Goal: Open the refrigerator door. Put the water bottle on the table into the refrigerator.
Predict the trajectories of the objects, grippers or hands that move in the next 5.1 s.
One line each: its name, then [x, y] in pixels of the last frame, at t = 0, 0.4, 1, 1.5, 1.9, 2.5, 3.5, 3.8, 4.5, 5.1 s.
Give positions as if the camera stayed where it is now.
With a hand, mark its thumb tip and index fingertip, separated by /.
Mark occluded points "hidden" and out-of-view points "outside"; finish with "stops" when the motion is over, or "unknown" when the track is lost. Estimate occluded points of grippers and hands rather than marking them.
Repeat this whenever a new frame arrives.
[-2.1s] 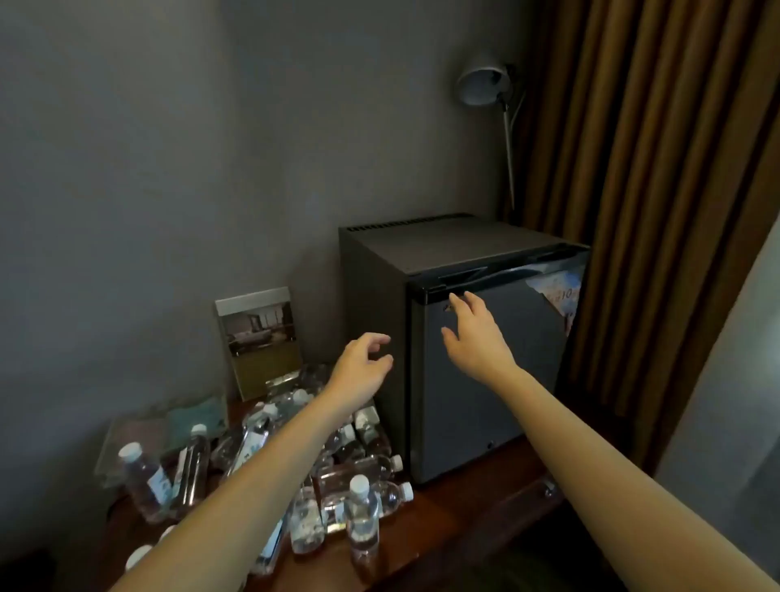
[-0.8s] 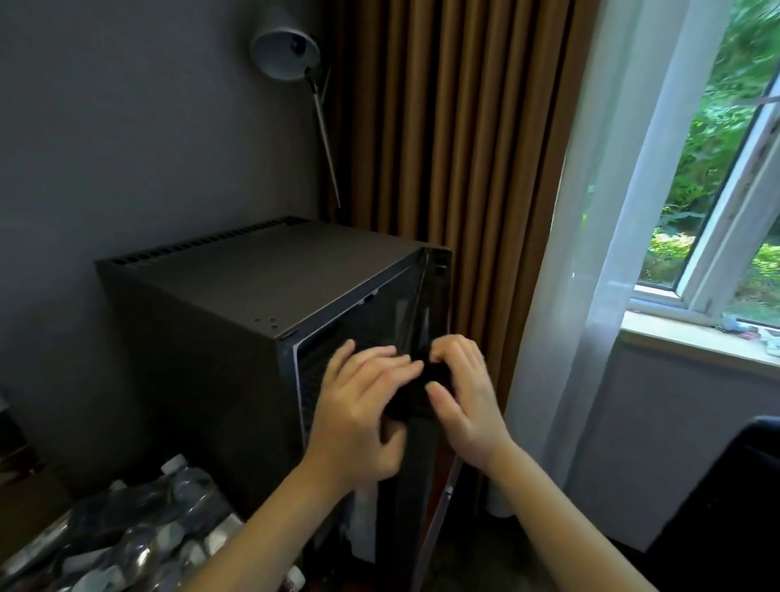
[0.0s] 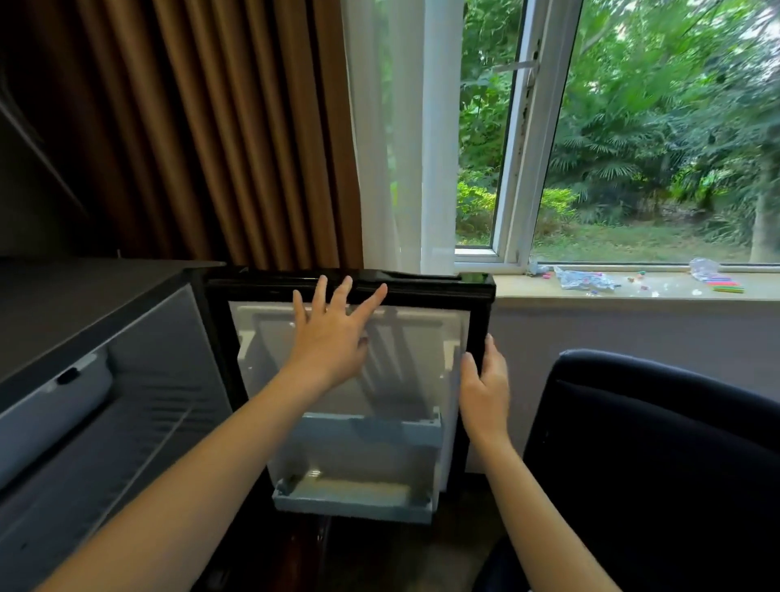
mini refrigerator door: [351, 397] [351, 367] [349, 353] [286, 328] stops
left hand: [367, 328]/[382, 277] [373, 292]/[376, 247] [348, 300]/[332, 254] [164, 525]/[159, 504] outside outside outside outside outside outside
right hand: [470, 352]/[487, 334] [431, 296]/[453, 282] [405, 304]/[426, 291] [160, 417]/[161, 424] outside outside outside outside outside outside

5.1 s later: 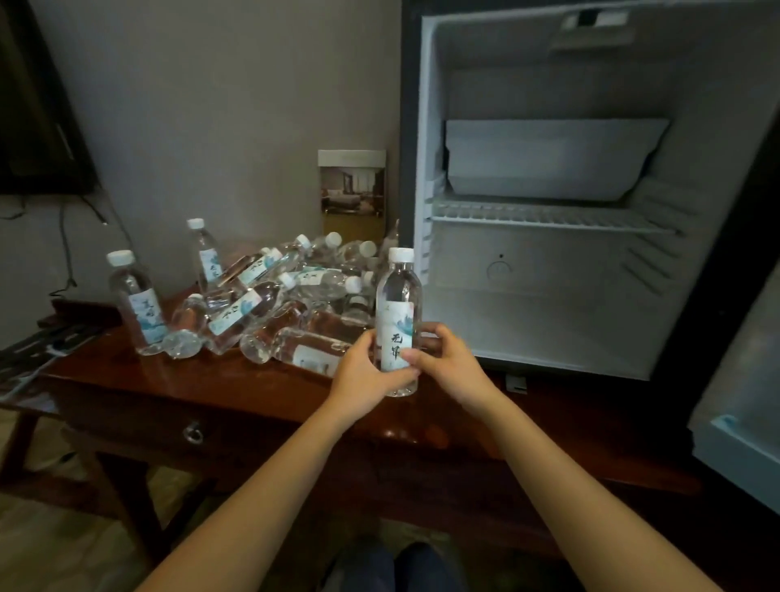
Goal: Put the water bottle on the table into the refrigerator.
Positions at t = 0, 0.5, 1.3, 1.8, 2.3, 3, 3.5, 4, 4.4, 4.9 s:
clear water bottle with white cap: [397, 322] [538, 279] [634, 152] [623, 145] [636, 145] stops
clear water bottle with white cap: [314, 354] [314, 354] [314, 354] [314, 354] [314, 354] [314, 354] [314, 354] [314, 354] [330, 361] [341, 329]
left hand: [422, 373]/[397, 338] [562, 336]/[527, 292] [634, 185]/[612, 175] [626, 179]/[600, 173] [641, 180]/[606, 170] [631, 178]/[596, 165] [457, 200]/[465, 193] [329, 334]/[340, 324] [310, 366]/[334, 340] [349, 353]/[334, 312]
right hand: [401, 353]/[408, 329] [534, 306]/[545, 286] [625, 177]/[644, 151] [623, 175]/[629, 154] [641, 186]/[636, 175] [652, 186]/[656, 177] [514, 246]/[495, 220] [388, 354]/[375, 347] [351, 376]/[358, 354] [352, 302]/[361, 306]

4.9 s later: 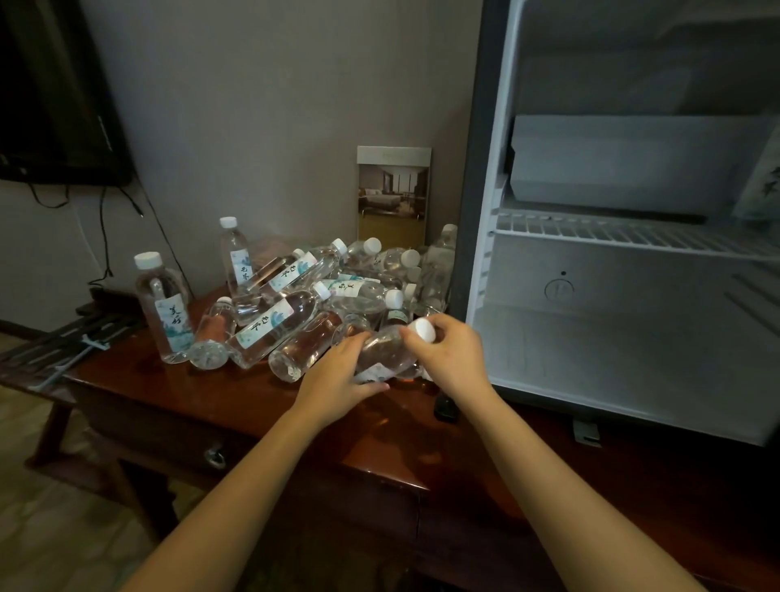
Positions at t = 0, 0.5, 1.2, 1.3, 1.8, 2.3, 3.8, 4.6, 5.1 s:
clear water bottle with white cap: [384, 354] [433, 350] [601, 276] [641, 233] [733, 153] [718, 149] stops
clear water bottle with white cap: [391, 347] [391, 347] [391, 347] [391, 347] [391, 347] [391, 347] [391, 347] [368, 347] [378, 362]
left hand: [392, 382]/[375, 331] [446, 365]/[440, 342] [598, 274]/[611, 265] [643, 236]/[651, 223] [739, 159]/[729, 139] [702, 201]/[700, 145] [428, 268]/[442, 263] [343, 369]/[347, 351] [366, 386]/[362, 331]
right hand: [401, 326]/[410, 330] [459, 312]/[451, 309] [613, 293]/[632, 235] [652, 256]/[679, 196] [744, 169]/outside [711, 213]/[725, 160] [505, 303]/[485, 297] [391, 375]/[395, 335] [370, 362]/[388, 358]

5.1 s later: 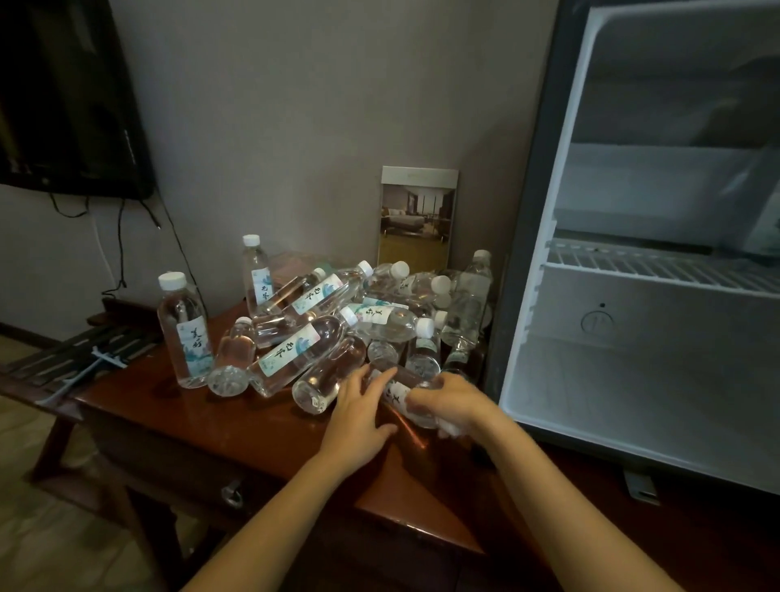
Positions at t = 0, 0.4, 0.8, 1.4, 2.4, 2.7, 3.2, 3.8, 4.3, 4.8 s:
clear water bottle with white cap: [412, 398] [467, 397] [615, 371] outside [718, 179] stops
left hand: [396, 422]/[393, 362] [474, 440]/[450, 394] [625, 406]/[593, 364] outside/[725, 193] [744, 232]/[683, 199] [740, 238]/[682, 201] [683, 255]/[683, 225] [336, 359]/[331, 340] [307, 384]/[301, 369] [286, 382]/[272, 351]
right hand: [404, 399]/[421, 393] [467, 364]/[480, 367] [585, 353]/[611, 328] [765, 197]/[767, 179] [742, 248]/[732, 206] [740, 249]/[728, 209] [733, 257]/[706, 240] [451, 393]/[431, 392] [391, 397]/[372, 396] [325, 338]/[335, 338]

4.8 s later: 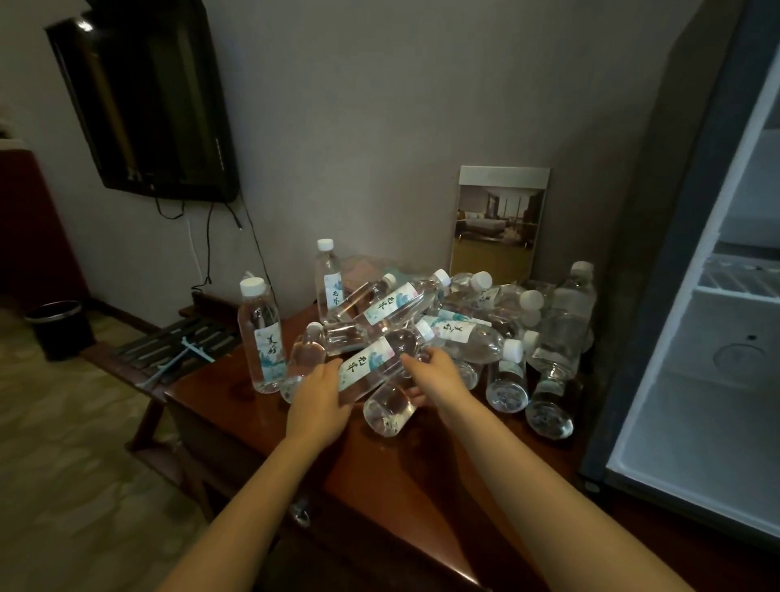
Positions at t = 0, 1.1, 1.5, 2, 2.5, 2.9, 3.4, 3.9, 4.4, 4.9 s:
clear water bottle with white cap: [375, 360] [362, 383] [412, 376] [580, 347] outside outside outside outside outside outside
left hand: [358, 398]/[345, 363] [358, 437]/[332, 396] [427, 444]/[397, 393] [622, 425]/[564, 365] outside/[768, 322] outside outside outside outside [422, 376]/[415, 362]
right hand: [402, 355]/[411, 354] [351, 374]/[383, 347] [397, 354]/[443, 322] [597, 347]/[622, 291] outside outside outside outside outside [576, 410]/[552, 414]

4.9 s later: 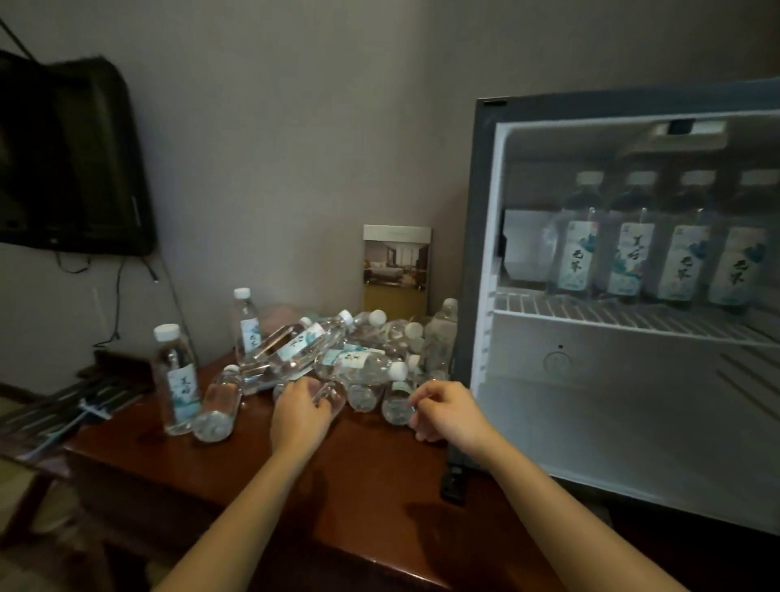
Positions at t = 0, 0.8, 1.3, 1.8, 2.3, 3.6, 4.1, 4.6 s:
clear water bottle with white cap: [327, 400] [319, 437] [365, 422] [437, 385] [550, 298] [539, 234] [540, 234] [546, 233]
left hand: [321, 397]/[317, 387] [316, 481]/[308, 437] [351, 451]/[353, 447] [450, 432]/[421, 409] [571, 347]/[524, 320] [550, 281]/[506, 262] [537, 285]/[501, 262] [514, 314]/[523, 312]
right hand: [428, 404]/[408, 408] [311, 416]/[345, 414] [359, 422]/[356, 387] [433, 387]/[428, 348] [549, 294]/[544, 284] [568, 279]/[556, 240] [573, 281]/[562, 246] [555, 336]/[529, 318]

